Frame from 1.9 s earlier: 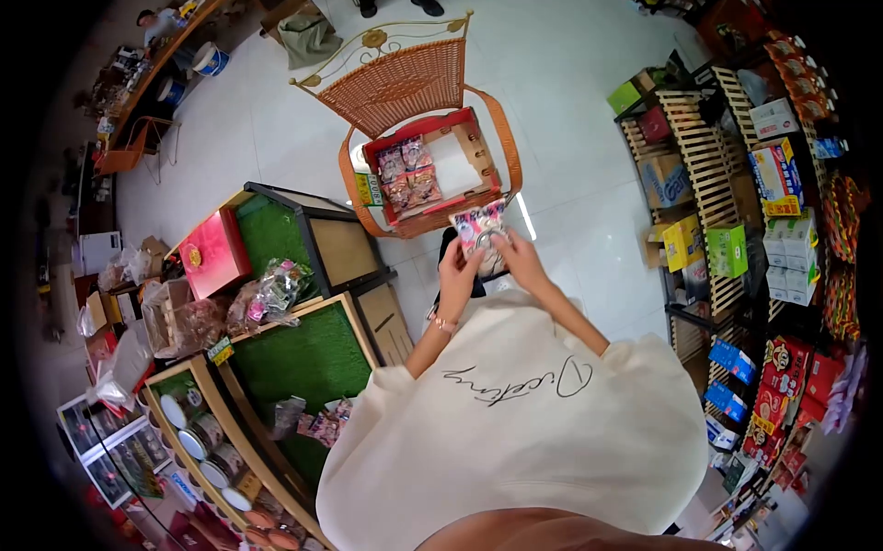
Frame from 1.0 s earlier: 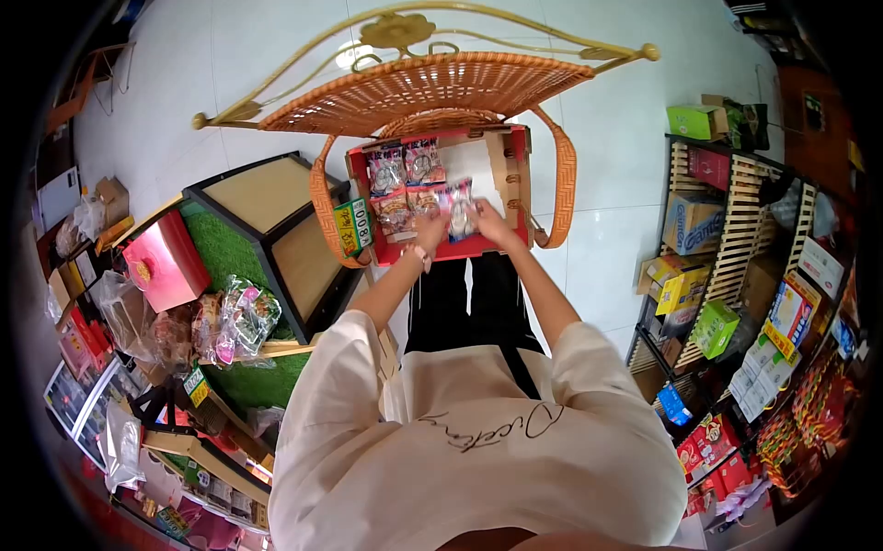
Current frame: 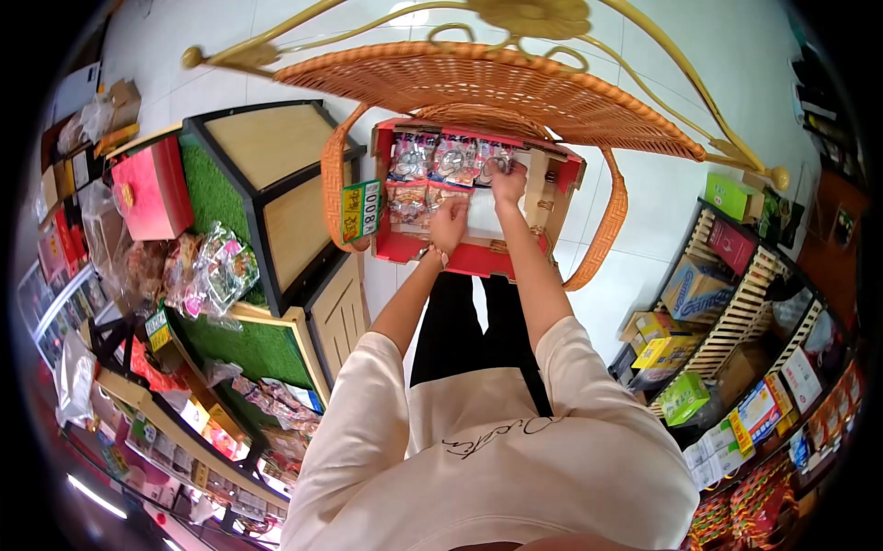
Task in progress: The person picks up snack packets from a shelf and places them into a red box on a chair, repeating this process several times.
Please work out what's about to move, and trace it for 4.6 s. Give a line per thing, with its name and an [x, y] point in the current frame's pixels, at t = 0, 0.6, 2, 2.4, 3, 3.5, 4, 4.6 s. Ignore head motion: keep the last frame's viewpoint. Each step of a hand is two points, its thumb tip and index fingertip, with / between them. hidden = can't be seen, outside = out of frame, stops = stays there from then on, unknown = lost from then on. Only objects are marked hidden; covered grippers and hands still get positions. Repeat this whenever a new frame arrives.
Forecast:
pink and blue walnut snack packet: hidden hidden [295, 415] [283, 413] [283, 422] [273, 463] [257, 533] outside
left hand: [463, 207]/[463, 201] [396, 347]/[399, 337] [392, 435]/[391, 430] [290, 433]/[290, 426] [277, 438]/[280, 436] [265, 476]/[264, 468] [253, 546]/[253, 548] outside
right hand: [490, 160]/[509, 161] [496, 220]/[513, 211] [334, 417]/[335, 413] [272, 424]/[262, 418] [274, 433]/[274, 425] [265, 480]/[265, 472] [287, 541]/[274, 528] outside/[322, 545]

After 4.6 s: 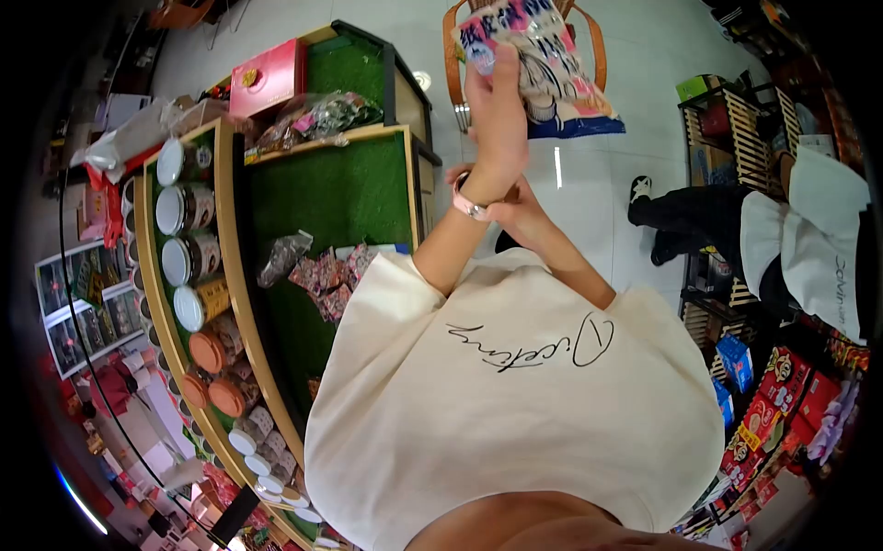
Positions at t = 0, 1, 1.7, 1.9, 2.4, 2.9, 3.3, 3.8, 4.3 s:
pink and blue walnut snack packet: [535, 72] [530, 50] [542, 50] [537, 58] [551, 54] stops
left hand: [498, 49]/[508, 40] [523, 28]/[523, 30] [535, 26]/[538, 30] [532, 45]/[530, 50] [542, 41]/[538, 38] [537, 47]/[537, 45] [524, 61]/[524, 62] [508, 108]/[514, 113] [513, 200]/[513, 200]
right hand: [485, 212]/[463, 160] [558, 30]/[553, 29] [550, 36]/[555, 40] [545, 40]/[548, 41] [555, 45]/[560, 48] [549, 39]/[555, 36] [540, 33]/[538, 32] [576, 65]/[583, 70] [516, 81]/[514, 88]

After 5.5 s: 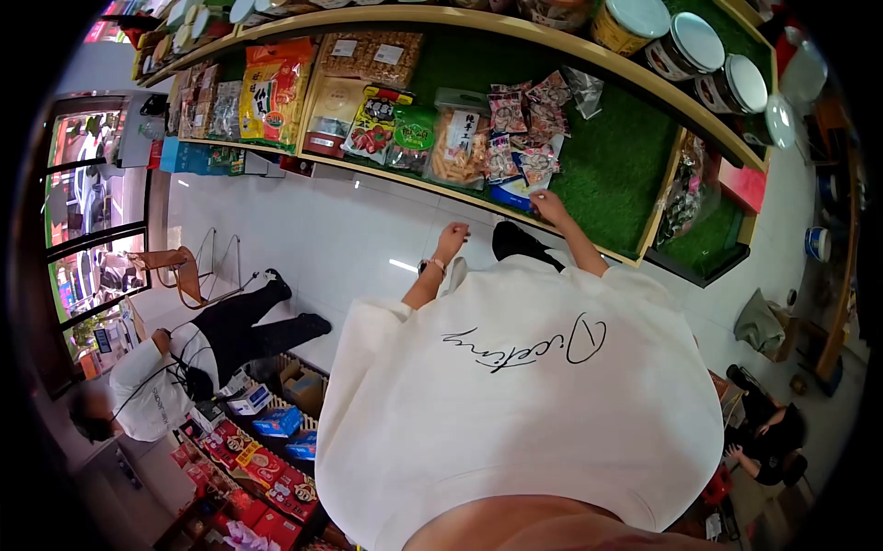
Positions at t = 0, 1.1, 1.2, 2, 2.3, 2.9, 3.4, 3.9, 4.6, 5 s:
pink and blue walnut snack packet: [502, 160] [509, 149] [518, 149] [519, 174] [562, 239] [593, 397] [596, 456] [620, 453] [627, 384] [618, 370]
left hand: [465, 229]/[467, 227] [502, 166]/[493, 147] [503, 159]/[495, 143] [511, 174]/[513, 170] [555, 233]/[560, 227] [593, 398]/[598, 392] [597, 459]/[601, 454] [624, 456]/[626, 451] [632, 384]/[634, 377] [627, 371]/[627, 366]
right hand: [530, 197]/[530, 197] [506, 155]/[521, 152] [518, 150]/[527, 147] [526, 181]/[535, 181] [564, 247]/[574, 244] [592, 410]/[598, 401] [594, 466]/[598, 459] [618, 459]/[620, 453] [631, 389]/[625, 389] [618, 372]/[612, 376]

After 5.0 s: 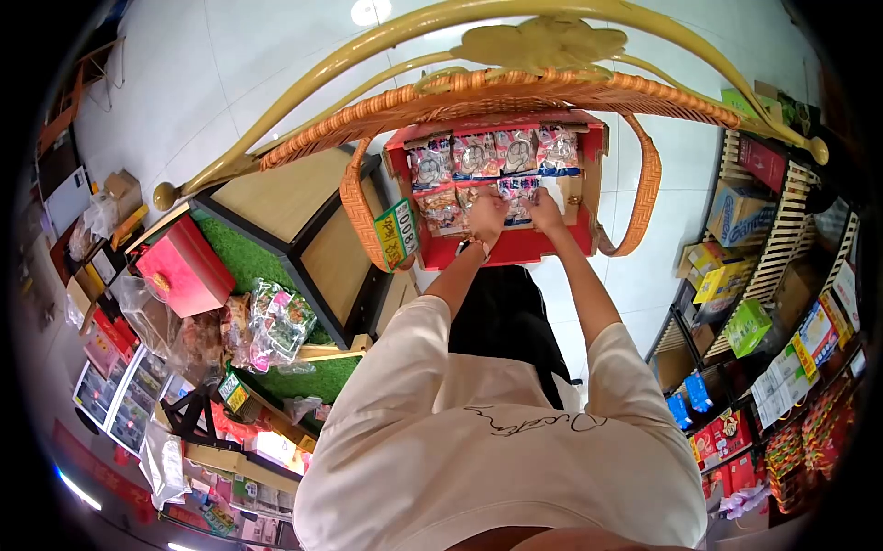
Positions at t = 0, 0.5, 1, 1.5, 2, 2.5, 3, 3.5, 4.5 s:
pink and blue walnut snack packet: hidden hidden hidden hidden [371, 413] [371, 413] [371, 413] [371, 413] [368, 446]
left hand: [508, 200]/[500, 200] [485, 223]/[481, 222] [672, 474]/[696, 464] [554, 492]/[553, 489] [494, 428]/[492, 421] [522, 432]/[524, 429] [442, 445]/[442, 439] [402, 440]/[401, 435] [370, 452]/[372, 446]
right hand: [521, 200]/[536, 195] [539, 197]/[546, 188] [576, 292]/[574, 282] [631, 287]/[630, 280] [477, 364]/[475, 352] [460, 389]/[461, 381] [411, 439]/[413, 432] [376, 416]/[378, 406] [363, 447]/[358, 434]

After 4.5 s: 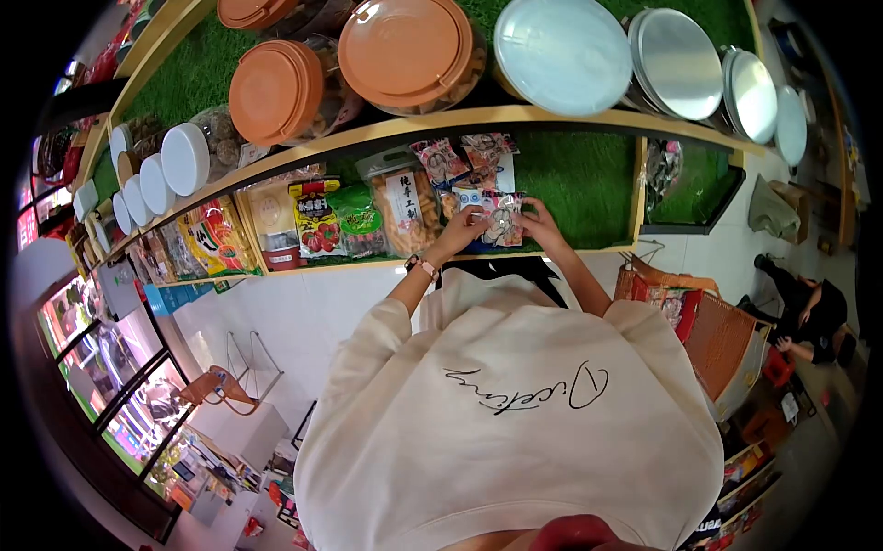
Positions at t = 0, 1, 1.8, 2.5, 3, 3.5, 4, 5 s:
pink and blue walnut snack packet: [499, 218] [548, 361] [603, 428] [635, 415] [682, 395] [679, 381] [652, 357] [650, 350]
left hand: [492, 222]/[487, 218] [539, 360]/[541, 350] [601, 428]/[602, 420] [636, 417]/[634, 411] [683, 397]/[681, 391] [682, 382]/[683, 374] [659, 358]/[656, 353] [647, 343]/[643, 339]
right hand: [515, 215]/[521, 202] [546, 379]/[554, 365] [600, 442]/[604, 429] [635, 425]/[633, 414] [680, 405]/[677, 397] [679, 389]/[675, 385] [651, 359]/[649, 359] [647, 356]/[644, 354]

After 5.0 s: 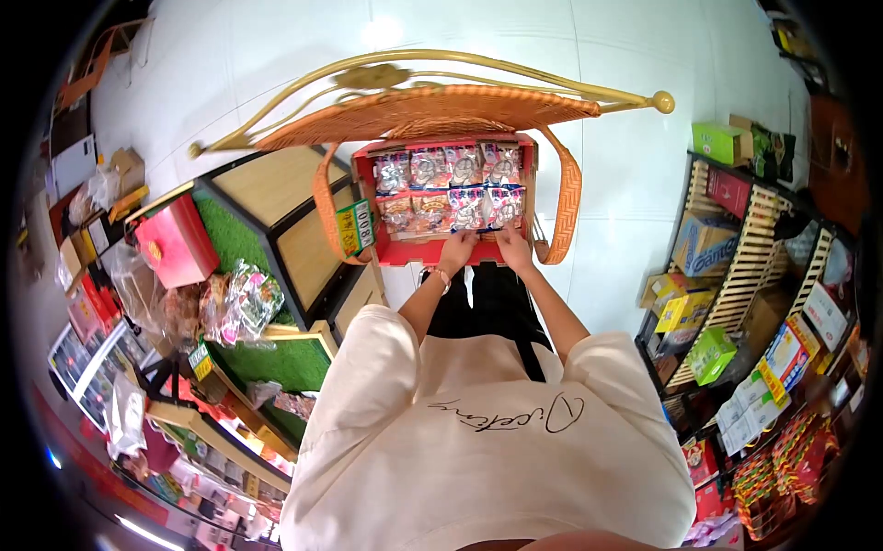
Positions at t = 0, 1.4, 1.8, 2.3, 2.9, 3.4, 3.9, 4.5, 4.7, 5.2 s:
pink and blue walnut snack packet: hidden hidden hidden hidden hidden hidden hidden [310, 426] [315, 441] [347, 476]
left hand: [473, 236]/[472, 235] [460, 436]/[462, 430] [466, 427]/[471, 421] [412, 451]/[413, 446] [430, 461]/[431, 455] [398, 464]/[398, 459] [333, 446]/[332, 442] [321, 430]/[322, 429] [320, 442]/[322, 439] [346, 478]/[344, 470]
right hand: [496, 239]/[505, 226] [383, 389]/[389, 382] [377, 400]/[378, 393] [364, 441]/[365, 437] [371, 433]/[371, 430] [365, 438]/[366, 432] [322, 435]/[317, 432] [312, 435]/[311, 425] [311, 446]/[311, 439] [348, 482]/[345, 471]

